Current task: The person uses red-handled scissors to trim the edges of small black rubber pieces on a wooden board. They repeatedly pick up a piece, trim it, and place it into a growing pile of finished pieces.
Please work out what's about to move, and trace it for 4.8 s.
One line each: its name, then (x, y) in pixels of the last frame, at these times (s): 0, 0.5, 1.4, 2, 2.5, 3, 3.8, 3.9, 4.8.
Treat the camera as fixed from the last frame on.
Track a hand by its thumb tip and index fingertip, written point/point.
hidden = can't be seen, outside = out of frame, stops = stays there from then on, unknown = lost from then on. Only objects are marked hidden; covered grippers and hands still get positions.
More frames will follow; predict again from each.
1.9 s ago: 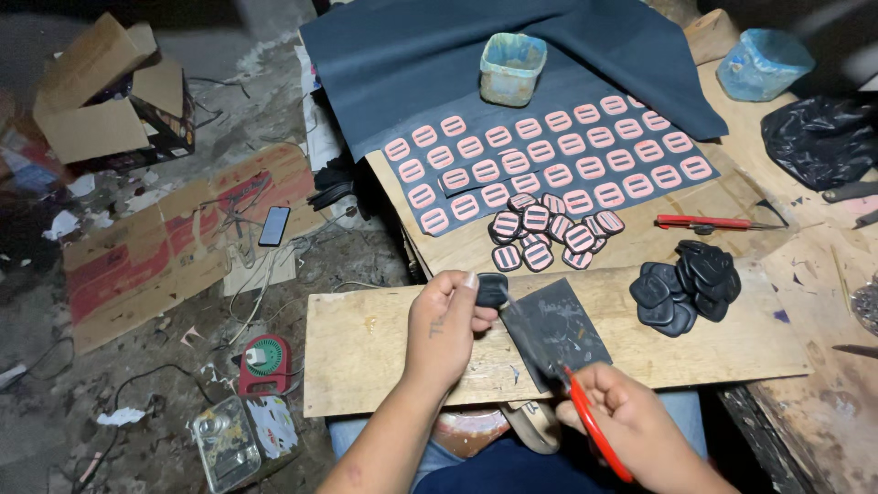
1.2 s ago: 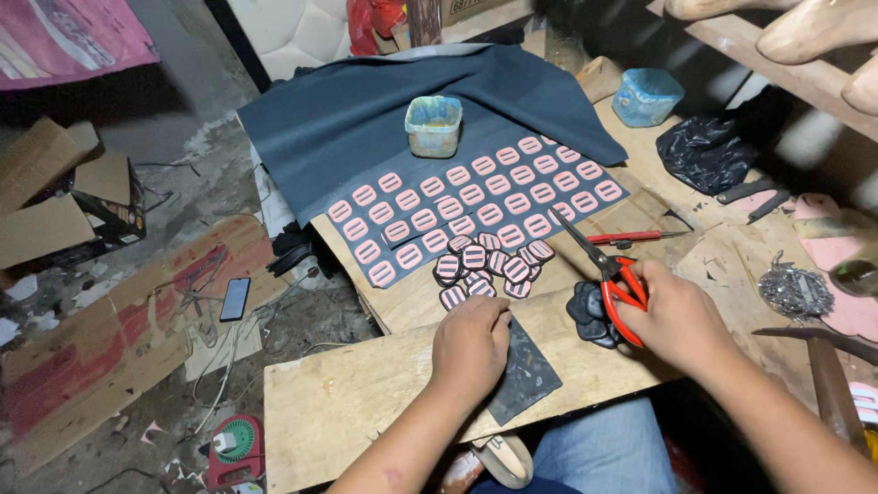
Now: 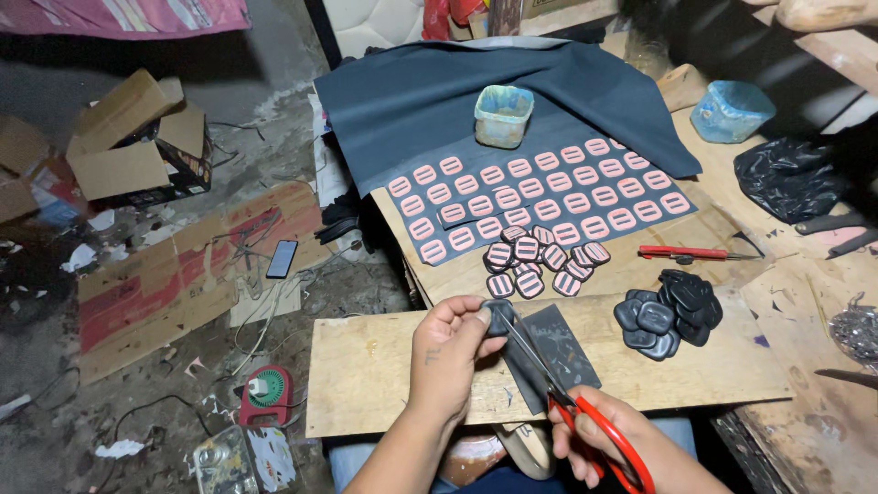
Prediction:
red-handled scissors: (564, 398) (563, 406) (548, 404) (544, 406) (543, 408) (543, 407) (546, 410) stops
right hand: (575, 417)/(556, 424) (581, 417)/(556, 427) (555, 416)/(544, 428) (552, 421)/(551, 437) (546, 426)/(551, 441) (547, 426)/(549, 441) (552, 429)/(551, 442) (551, 429)/(550, 442) (547, 439)/(556, 446)

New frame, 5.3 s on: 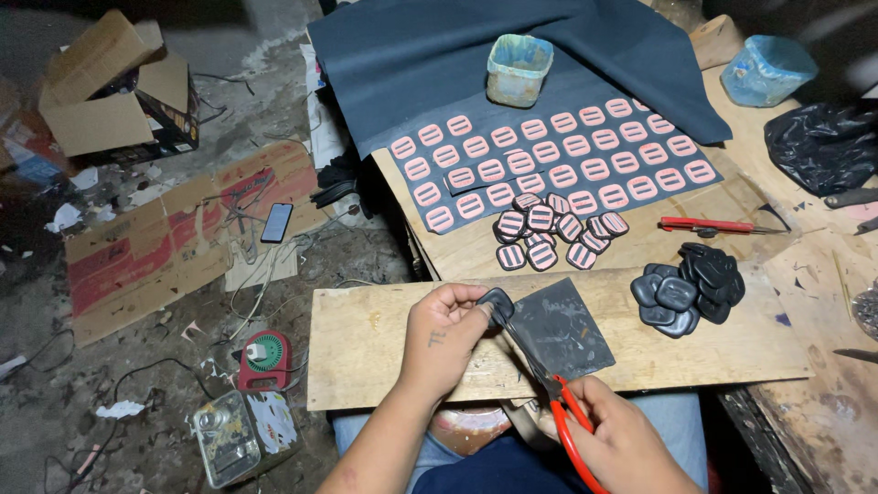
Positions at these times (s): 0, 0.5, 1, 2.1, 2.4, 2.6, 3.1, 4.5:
left hand: (490, 307)/(491, 296) (486, 306)/(487, 295) (489, 305)/(486, 295) (472, 292)/(487, 297) (469, 288)/(488, 287) (476, 283)/(487, 292) (477, 289)/(489, 299) (477, 295)/(488, 301)
right hand: (555, 425)/(559, 401) (557, 424)/(560, 414) (564, 415)/(559, 409) (570, 409)/(553, 416) (594, 393)/(550, 412) (577, 398)/(557, 410) (566, 410)/(571, 417) (570, 402)/(555, 415)

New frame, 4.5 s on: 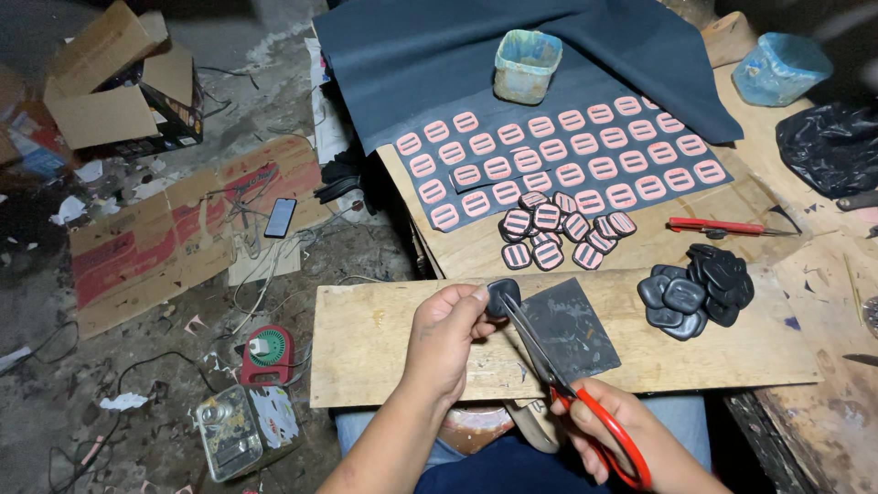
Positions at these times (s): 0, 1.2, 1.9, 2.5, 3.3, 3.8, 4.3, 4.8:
right hand: (574, 403)/(558, 415) (561, 408)/(554, 416) (574, 408)/(555, 421) (559, 412)/(562, 426) (580, 411)/(555, 424) (589, 400)/(561, 420) (578, 417)/(590, 390) (578, 414)/(591, 388)

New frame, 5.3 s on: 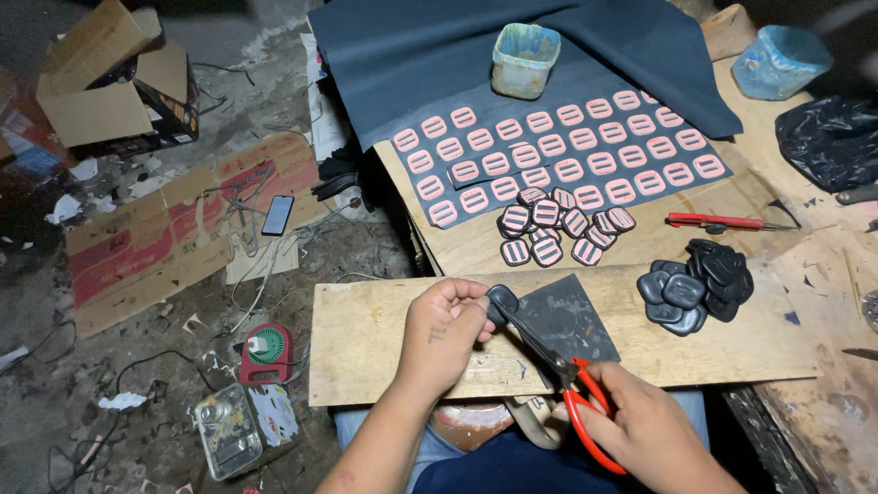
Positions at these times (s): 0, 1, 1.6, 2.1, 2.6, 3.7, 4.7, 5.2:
red-handled scissors: (568, 373) (565, 377) (565, 374) (566, 373) (568, 374) (577, 391) (563, 382) (564, 386)
small black rubber piece: (501, 303) (498, 306) (500, 307) (499, 304) (500, 306) (501, 304) (505, 285) (498, 298)
left hand: (484, 303)/(488, 295) (483, 303)/(486, 296) (481, 305)/(487, 296) (482, 303)/(487, 295) (484, 304)/(487, 296) (484, 293)/(497, 303) stops
right hand: (569, 411)/(585, 381) (572, 414)/(581, 384) (568, 407)/(578, 387) (568, 406)/(577, 386) (575, 406)/(582, 380) (603, 399)/(567, 414) (582, 401)/(541, 398) (563, 413)/(566, 416)

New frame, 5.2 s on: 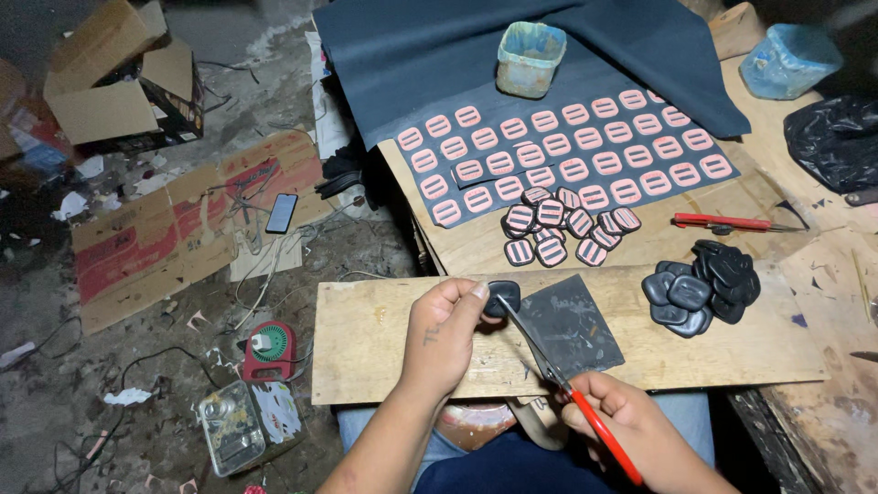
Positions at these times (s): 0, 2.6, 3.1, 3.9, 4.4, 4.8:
red-handled scissors: (567, 387) (622, 316) (615, 318) (612, 317) (614, 315) (599, 375)
small black rubber piece: (501, 298) (701, 283) stops
small black rubber piece with pink striped back: (519, 251) (519, 251) (519, 251) (519, 251) (523, 246) (508, 283)
right hand: (566, 414)/(568, 417) (625, 352)/(648, 319) (622, 356)/(642, 322) (618, 351)/(637, 318) (620, 350)/(639, 318) (599, 402)/(583, 390)

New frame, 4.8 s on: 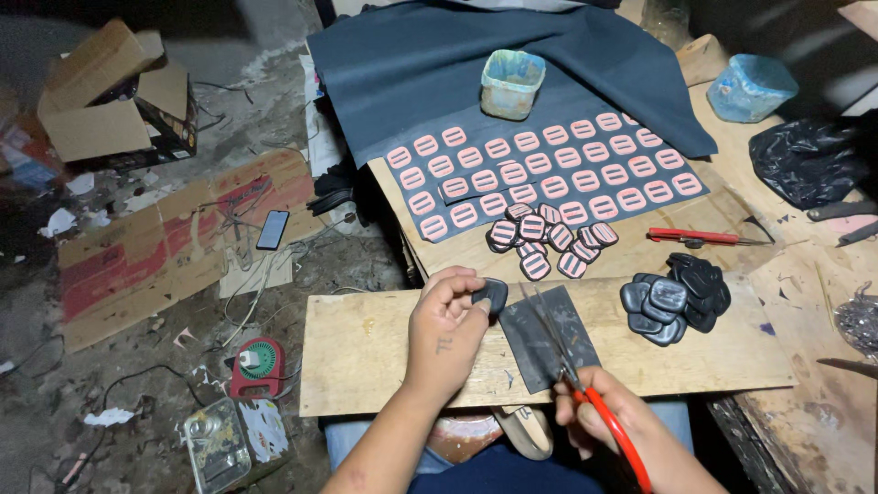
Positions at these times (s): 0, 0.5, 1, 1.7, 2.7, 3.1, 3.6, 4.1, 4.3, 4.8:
red-handled scissors: (578, 386) (562, 396) (561, 395) (554, 397) (548, 393) (548, 393) (553, 395) (559, 404) (561, 401) (563, 397)
small black rubber piece with pink striped back: (490, 296) (492, 309) (495, 311) (491, 317) (486, 311) (487, 316) (489, 321) (494, 314) stops
left hand: (486, 302)/(482, 285) (481, 306)/(486, 293) (475, 308)/(480, 297) (478, 309)/(487, 300) (482, 315)/(485, 300) (481, 315)/(485, 304) (483, 321)/(485, 311) (474, 311)/(485, 313) (472, 303)/(484, 314) (476, 300)/(488, 305)
right hand: (577, 412)/(563, 401) (571, 412)/(547, 412) (581, 407)/(547, 418) (559, 417)/(556, 424) (549, 431)/(551, 411) (549, 431)/(550, 415) (560, 429)/(562, 418) (560, 426)/(552, 425) (582, 411)/(552, 431) (588, 399)/(551, 430)

